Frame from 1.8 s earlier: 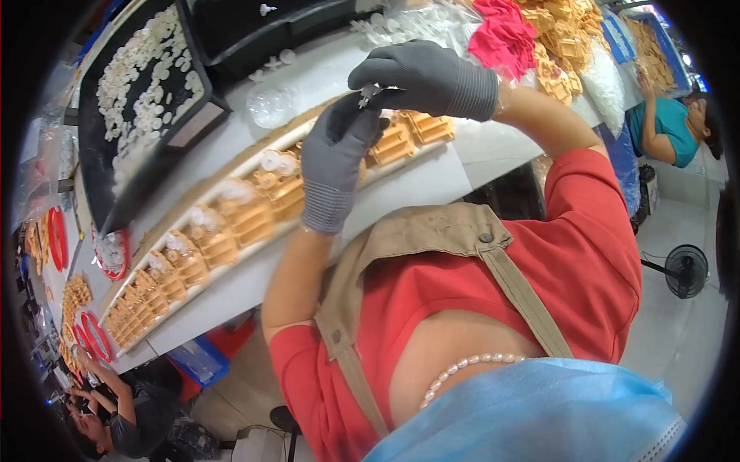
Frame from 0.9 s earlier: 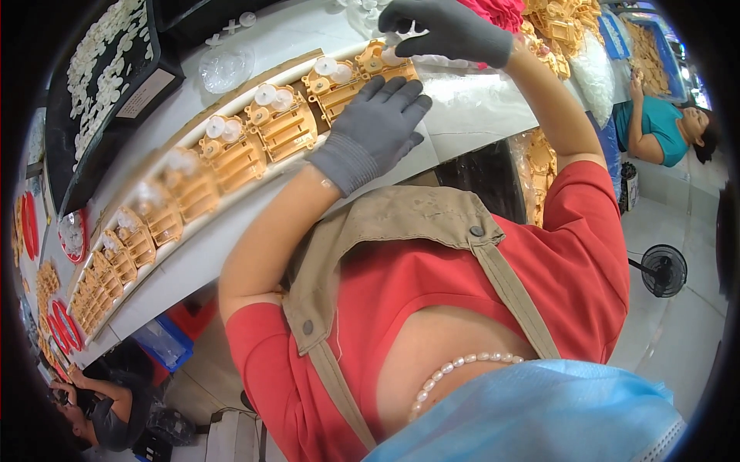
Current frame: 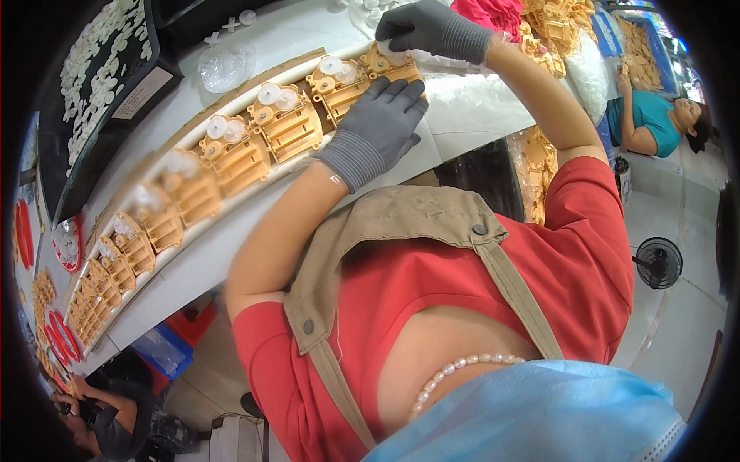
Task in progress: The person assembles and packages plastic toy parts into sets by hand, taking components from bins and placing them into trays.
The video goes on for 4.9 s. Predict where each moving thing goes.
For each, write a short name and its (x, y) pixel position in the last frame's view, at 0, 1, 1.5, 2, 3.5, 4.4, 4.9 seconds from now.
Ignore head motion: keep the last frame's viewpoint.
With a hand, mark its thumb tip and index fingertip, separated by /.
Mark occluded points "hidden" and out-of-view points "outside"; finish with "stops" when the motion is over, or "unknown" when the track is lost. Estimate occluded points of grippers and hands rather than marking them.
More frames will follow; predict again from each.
left hand: (412, 134)/(420, 99) (410, 133)/(421, 99) (411, 133)/(420, 99) (411, 132)/(421, 100) (104, 229)/(91, 214) unknown
right hand: (398, 42)/(391, 36) (391, 44)/(388, 35) (390, 43)/(386, 37) (391, 44)/(391, 38) (91, 164)/(96, 159) unknown

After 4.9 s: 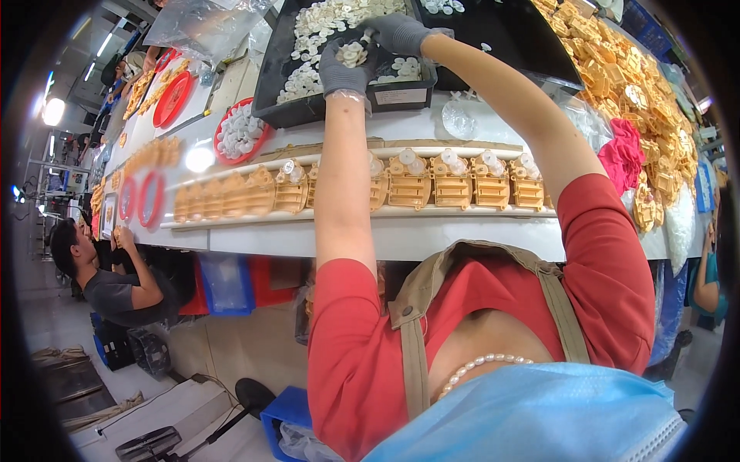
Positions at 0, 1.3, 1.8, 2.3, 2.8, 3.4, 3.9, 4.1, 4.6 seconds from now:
handful of white plastic gears: (351, 54) (367, 202) (319, 219) (321, 216) (318, 217) (331, 206) (349, 207) (340, 215) (339, 217)
small white plastic gear: hidden hidden hidden hidden hidden (336, 181) (344, 185) (341, 184) (320, 161)
left hand: (344, 38)/(349, 36) (336, 175)/(357, 164) (287, 209)/(303, 194) (291, 208)/(303, 191) (286, 211)/(302, 191) (301, 195)/(320, 177) (330, 188)/(337, 175) (326, 201)/(330, 192) (324, 199)/(324, 194)
right hand: (362, 29)/(357, 22) (357, 182)/(348, 170) (289, 155)/(280, 149) (287, 159)/(280, 156) (278, 169)/(273, 164) (350, 172)/(340, 167) (359, 180)/(346, 173) (353, 179)/(346, 171) (327, 157)/(316, 147)

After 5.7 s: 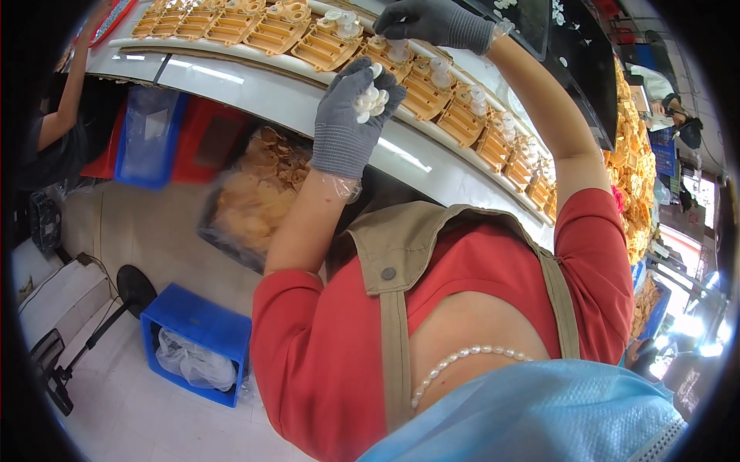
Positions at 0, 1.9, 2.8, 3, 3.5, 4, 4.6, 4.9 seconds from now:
handful of white plastic gears: (370, 102) (415, 117) (408, 112) (424, 114) (444, 121) (447, 134) (441, 129) (441, 129)
small white plastic gear: hidden hidden hidden hidden hidden (472, 132) (469, 87) (464, 92)
left hand: (368, 72)/(368, 69) (406, 86)/(424, 82) (397, 79)/(416, 82) (407, 73)/(442, 79) (430, 84)/(460, 90) (433, 97)/(460, 104) (430, 93)/(452, 100) (430, 93)/(452, 100)
right hand: (393, 34)/(386, 24) (433, 59)/(421, 44) (437, 64)/(430, 42) (448, 99)/(432, 80) (475, 117)/(465, 102) (484, 140)/(485, 132) (477, 94)/(475, 77) (475, 94)/(472, 79)

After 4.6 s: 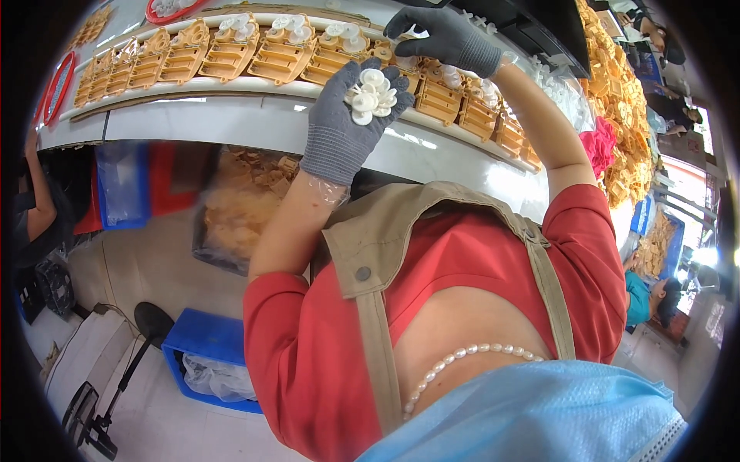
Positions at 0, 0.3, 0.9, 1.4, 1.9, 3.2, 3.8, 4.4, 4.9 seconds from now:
handful of white plastic gears: (370, 96) (370, 95) (374, 88) (392, 90) (391, 99) (391, 98) (396, 98) (424, 104) (452, 116)
left hand: (346, 62)/(376, 62) (346, 63)/(375, 62) (346, 56)/(381, 52) (366, 55)/(397, 53) (375, 65)/(399, 65) (376, 65)/(399, 65) (382, 66)/(405, 67) (413, 69)/(435, 71) (453, 95)/(467, 87)
right hand: (402, 48)/(395, 31) (400, 49)/(393, 34) (413, 61)/(408, 39) (428, 98)/(432, 86) (450, 64)/(447, 46) (450, 66)/(441, 46) (443, 74)/(442, 54) (445, 88)/(434, 69) (478, 108)/(477, 97)

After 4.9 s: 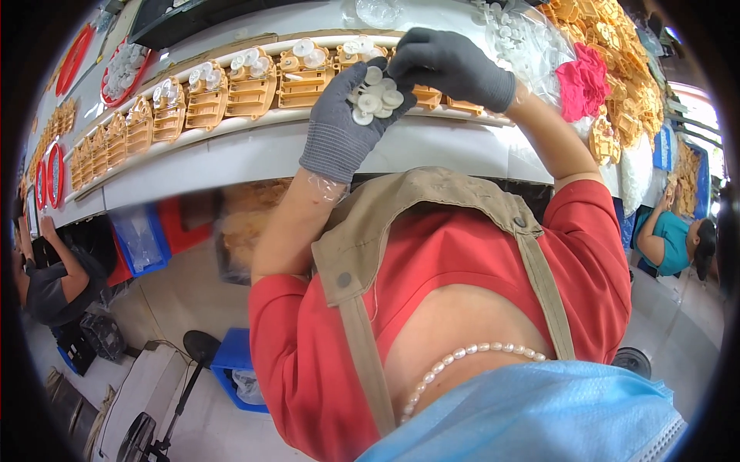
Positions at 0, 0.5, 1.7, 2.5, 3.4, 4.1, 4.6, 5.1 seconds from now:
handful of white plastic gears: (375, 96) (396, 103) (401, 100) (435, 106) (437, 107) (459, 93) outside hidden
small white plastic gear: hidden (420, 53) hidden (462, 57) (456, 57) hidden hidden hidden
left hand: (363, 75)/(383, 59) (407, 92)/(408, 71) (399, 91)/(415, 73) (422, 67)/(446, 73) (428, 68)/(451, 72) (445, 55)/(474, 59) outside outside
right hand: (407, 76)/(399, 64) (433, 65)/(424, 46) (417, 68)/(403, 53) (473, 61)/(465, 45) (464, 65)/(462, 45) (486, 94)/(477, 76) (537, 45)/(533, 34) (517, 72)/(515, 66)

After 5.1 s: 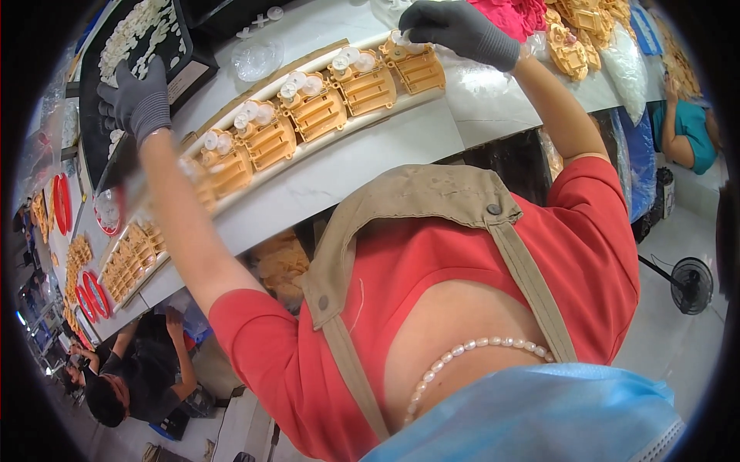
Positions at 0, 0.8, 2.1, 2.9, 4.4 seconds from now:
orange plastic gearbox housing: (416, 66) (416, 66) (416, 66) (433, 67) (406, 81)
left hand: (154, 57)/(118, 60) (133, 61)/(117, 62) (146, 48)/(128, 43) (434, 97)/(433, 72) (404, 89)/(406, 55)
right hand: (416, 33)/(412, 27) (403, 35)/(399, 34) (422, 24)/(415, 24) (455, 59)/(446, 47) (450, 54)/(437, 25)

